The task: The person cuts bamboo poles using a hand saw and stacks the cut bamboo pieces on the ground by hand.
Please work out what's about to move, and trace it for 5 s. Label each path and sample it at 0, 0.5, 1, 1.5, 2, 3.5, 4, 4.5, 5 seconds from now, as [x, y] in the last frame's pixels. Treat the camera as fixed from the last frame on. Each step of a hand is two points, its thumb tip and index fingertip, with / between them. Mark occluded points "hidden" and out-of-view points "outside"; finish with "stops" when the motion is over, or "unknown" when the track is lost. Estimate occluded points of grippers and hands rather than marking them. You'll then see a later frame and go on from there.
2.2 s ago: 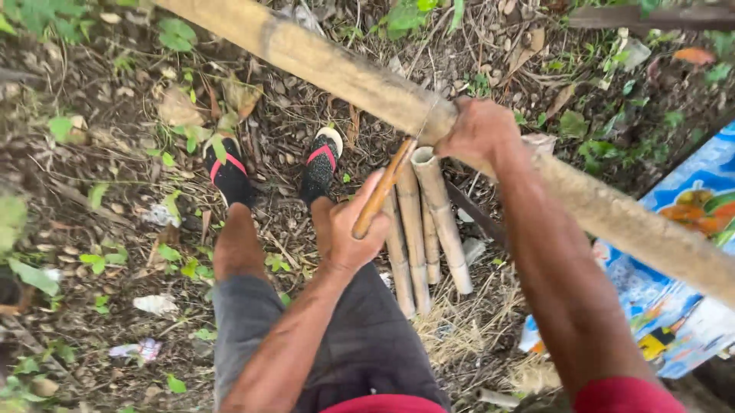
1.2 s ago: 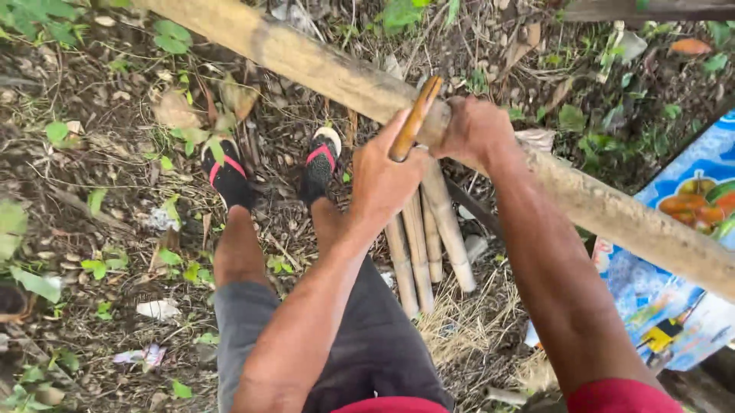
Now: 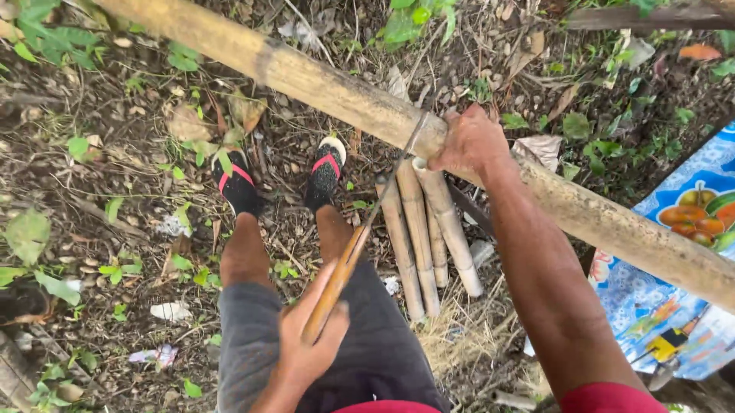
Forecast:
hand saw with wooden handle: [365, 229] [409, 133] [401, 143] [401, 147] [403, 137] [170, 251] [145, 275] [205, 261] [265, 263]
greyish bamboo piece: [591, 218] [592, 221] [585, 224] [589, 225] [580, 215] [570, 265] [426, 347] [392, 286] [412, 270]
yellowish bamboo pole: [264, 63] [259, 61] [258, 51] [249, 57] [254, 59] outside stops
left hand: [341, 303]/[331, 259] [397, 189]/[385, 148] [375, 213]/[371, 168] [383, 194]/[377, 157] [385, 205]/[376, 158] [136, 335]/[128, 283] [120, 340]/[125, 301] [171, 335]/[174, 297] [235, 337]/[236, 290]
right hand: [434, 169]/[450, 132] [433, 165]/[453, 125] [428, 175]/[446, 149] [422, 161]/[440, 116] [431, 177]/[446, 130] [358, 301]/[357, 263] [307, 350]/[318, 295] [390, 307]/[405, 264] [402, 275]/[420, 245]

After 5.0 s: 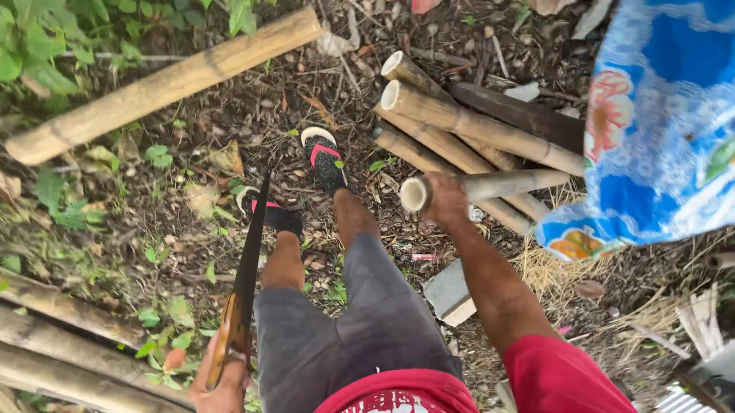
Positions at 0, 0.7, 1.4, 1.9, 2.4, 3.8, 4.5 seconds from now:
hand saw with wooden handle: [243, 293] [278, 272] [278, 268] [279, 265] [199, 330] [161, 384] [224, 407]
greyish bamboo piece: [488, 186] [454, 175] stops
yellowish bamboo pole: [167, 86] [167, 86] [167, 86] [214, 132] [241, 180] [327, 215] [689, 374]
left hand: [240, 359]/[229, 324] [279, 339]/[274, 324] unknown
right hand: [421, 220]/[427, 180] [377, 173]/[384, 162] [334, 28]/[343, 4] [335, 115]/[339, 120] [344, 241]/[371, 232] [395, 412]/[451, 368] outside

